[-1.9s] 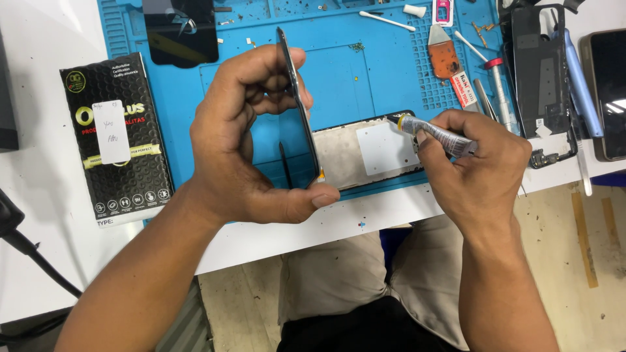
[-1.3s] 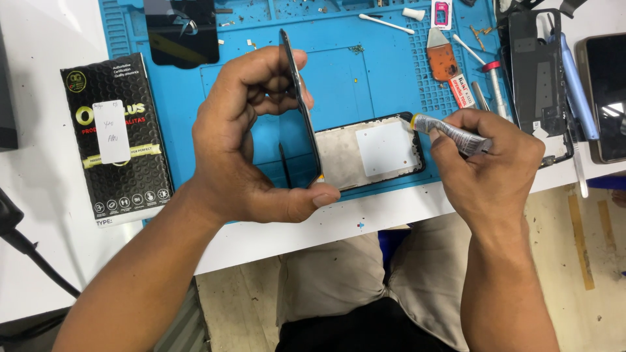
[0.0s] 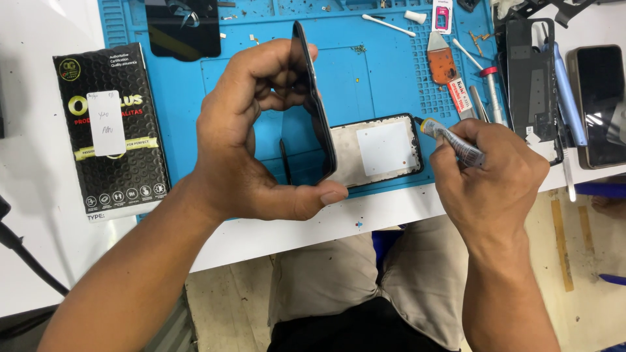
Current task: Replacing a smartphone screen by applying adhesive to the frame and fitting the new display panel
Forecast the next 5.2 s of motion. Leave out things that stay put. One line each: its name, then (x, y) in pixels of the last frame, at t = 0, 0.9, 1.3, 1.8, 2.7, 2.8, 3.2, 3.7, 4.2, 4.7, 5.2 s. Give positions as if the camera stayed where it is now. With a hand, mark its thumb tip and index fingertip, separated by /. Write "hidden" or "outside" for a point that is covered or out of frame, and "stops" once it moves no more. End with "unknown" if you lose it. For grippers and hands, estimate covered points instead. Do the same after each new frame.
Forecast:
black display panel: (312, 113) (314, 114) (313, 114) (312, 115) (313, 115) (311, 115) (323, 127) (321, 127) (386, 133) (410, 138) (411, 144)
small yellow and silver glue tube: (451, 141) (454, 149) (455, 151) (458, 154) (476, 155) (480, 152) (506, 152) (530, 167) (570, 196) (579, 202) (591, 208)
left hand: (338, 194)/(305, 56) (339, 194)/(303, 57) (337, 196)/(304, 57) (337, 196)/(303, 58) (338, 195)/(302, 57) (337, 195)/(302, 56) (345, 203)/(313, 62) (349, 201)/(315, 60) (395, 190)/(390, 68) (421, 188)/(434, 87) (422, 191)/(439, 105)
right hand: (452, 140)/(459, 133) (454, 150)/(460, 139) (454, 153)/(459, 143) (453, 156)/(460, 148) (468, 150)/(474, 147) (468, 141)/(479, 143) (491, 142)/(506, 143) (520, 165)/(536, 165) (556, 192)/(578, 196) (569, 199)/(590, 202) (584, 206)/(601, 213)

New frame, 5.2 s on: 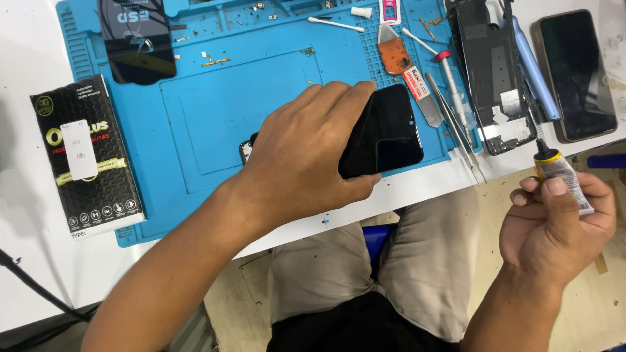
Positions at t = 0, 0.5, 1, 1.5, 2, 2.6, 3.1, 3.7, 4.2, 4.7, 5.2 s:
black display panel: (352, 135) (339, 140) (349, 147) (346, 145) (345, 145) stops
small yellow and silver glue tube: (562, 181) (606, 130) (569, 87) (312, 123) (263, 152) (261, 153) (260, 156) (256, 155) (257, 151) (255, 147) (255, 143)
left hand: (371, 179)/(370, 93) (363, 171)/(367, 118) (365, 157)/(378, 113) (391, 130)/(399, 103) (388, 128)/(409, 129) (388, 133)/(413, 118) (386, 132)/(408, 108) (384, 134)/(405, 100) (383, 135)/(405, 107) stops
right hand: (554, 179)/(574, 184) (599, 148)/(608, 147) (562, 112)/(568, 120) (308, 148)/(300, 120) (269, 173)/(254, 159) (267, 174)/(252, 159) (266, 178)/(250, 162) (258, 172)/(249, 160) (260, 165)/(250, 158) (259, 164)/(250, 155) (258, 159)/(249, 148)

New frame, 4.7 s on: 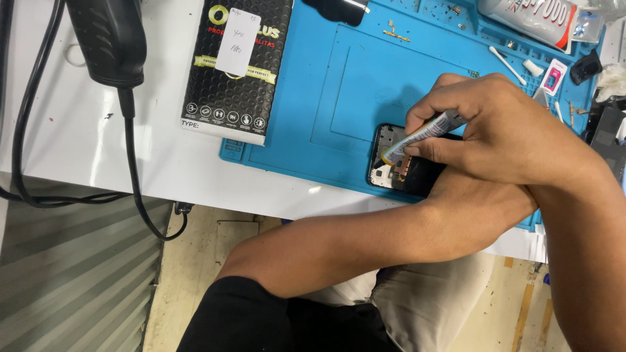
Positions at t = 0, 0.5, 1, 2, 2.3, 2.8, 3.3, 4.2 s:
small yellow and silver glue tube: (421, 137) (421, 132) (424, 128) (429, 120) (430, 117) (432, 113) (434, 108) (437, 101)
left hand: (506, 184)/(540, 170) (502, 186)/(538, 171) (502, 184)/(543, 165) (501, 180)/(539, 163) (504, 178)/(543, 156) (509, 174)/(553, 146) (505, 176)/(546, 149) (504, 180)/(549, 151)
right hand: (412, 153)/(409, 141) (413, 148)/(411, 134) (416, 144)/(412, 131) (419, 133)/(416, 120) (419, 129)/(419, 115) (422, 124)/(422, 108) (422, 122)/(426, 110) (423, 111)/(432, 106)

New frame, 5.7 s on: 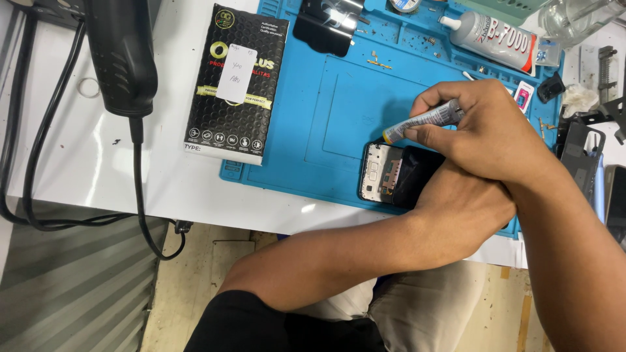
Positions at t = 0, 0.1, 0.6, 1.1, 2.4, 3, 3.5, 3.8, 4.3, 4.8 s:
black display panel: (440, 184) (440, 183) (440, 185) (446, 192) (502, 208) (495, 207) (490, 211) (485, 209) (486, 207) (493, 195)
small yellow and silver glue tube: (420, 122) (420, 122) (423, 120) (517, 84) outside outside (580, 3) outside outside hidden
left hand: (482, 193)/(518, 167) (482, 194)/(522, 164) (485, 191)/(524, 160) (459, 211)/(493, 186) (495, 236)/(552, 183) (486, 246)/(550, 181) (481, 249)/(550, 187) (470, 249)/(544, 181) (473, 247)/(540, 176) (479, 236)/(536, 172)
right hand: (406, 132)/(416, 127) (406, 133)/(416, 129) (409, 131)/(419, 126) (496, 100)/(527, 85) outside/(608, 250) outside outside outside outside/(527, 7) (570, 54)/(579, 63)

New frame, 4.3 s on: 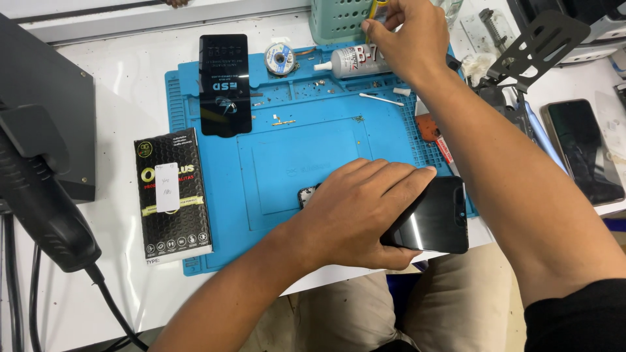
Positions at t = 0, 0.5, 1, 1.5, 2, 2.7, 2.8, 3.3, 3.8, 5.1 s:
black display panel: (403, 214) (401, 203) (371, 204) (370, 203) (398, 197) (380, 195) (378, 195) (363, 201) stops
left hand: (411, 253)/(430, 172) (409, 243)/(422, 171) (374, 243)/(386, 160) (382, 245)/(384, 155) (404, 238)/(420, 169) (327, 266)/(296, 221) (329, 269)/(300, 223) (326, 266)/(300, 223) (325, 265)/(299, 222) (326, 245)/(306, 218)
right hand: (368, 21)/(383, 23) (417, 56)/(428, 60) (467, 188)/(463, 171) (480, 189)/(462, 178) (434, 191)/(442, 157) (437, 184)/(440, 159) (434, 185)/(436, 159) (424, 186)/(423, 162) (420, 187)/(421, 164) (406, 188)/(409, 172)

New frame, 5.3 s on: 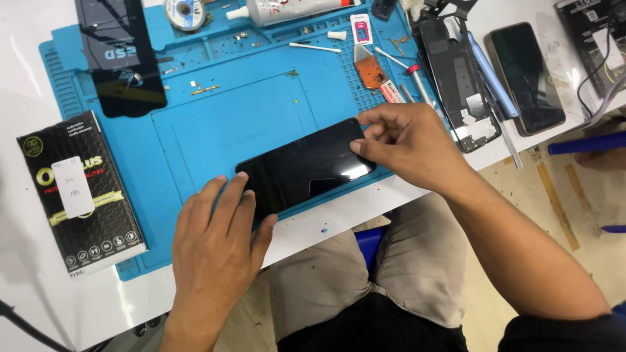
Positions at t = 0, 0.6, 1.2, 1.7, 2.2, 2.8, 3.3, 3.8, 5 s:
black display panel: (306, 167) (306, 168) (307, 169) (305, 170) (304, 172) (302, 173) (306, 189) (368, 218) (425, 249)
phone frame with silver inner plate: hidden hidden hidden hidden hidden hidden (296, 189) (357, 212) (464, 223)
left hand: (272, 213)/(250, 195) (276, 213)/(254, 198) (273, 213)/(250, 198) (273, 213)/(251, 198) (270, 202)/(250, 199) (271, 203)/(246, 163) (273, 214)/(249, 179) (354, 215)/(347, 189) (451, 233)/(423, 247)
right hand: (354, 145)/(355, 125) (354, 145)/(354, 123) (357, 151)/(361, 133) (355, 152)/(361, 133) (339, 164)/(326, 125) (332, 168)/(313, 141) (346, 185)/(335, 171) (385, 246)/(394, 230) (434, 252)/(430, 259)

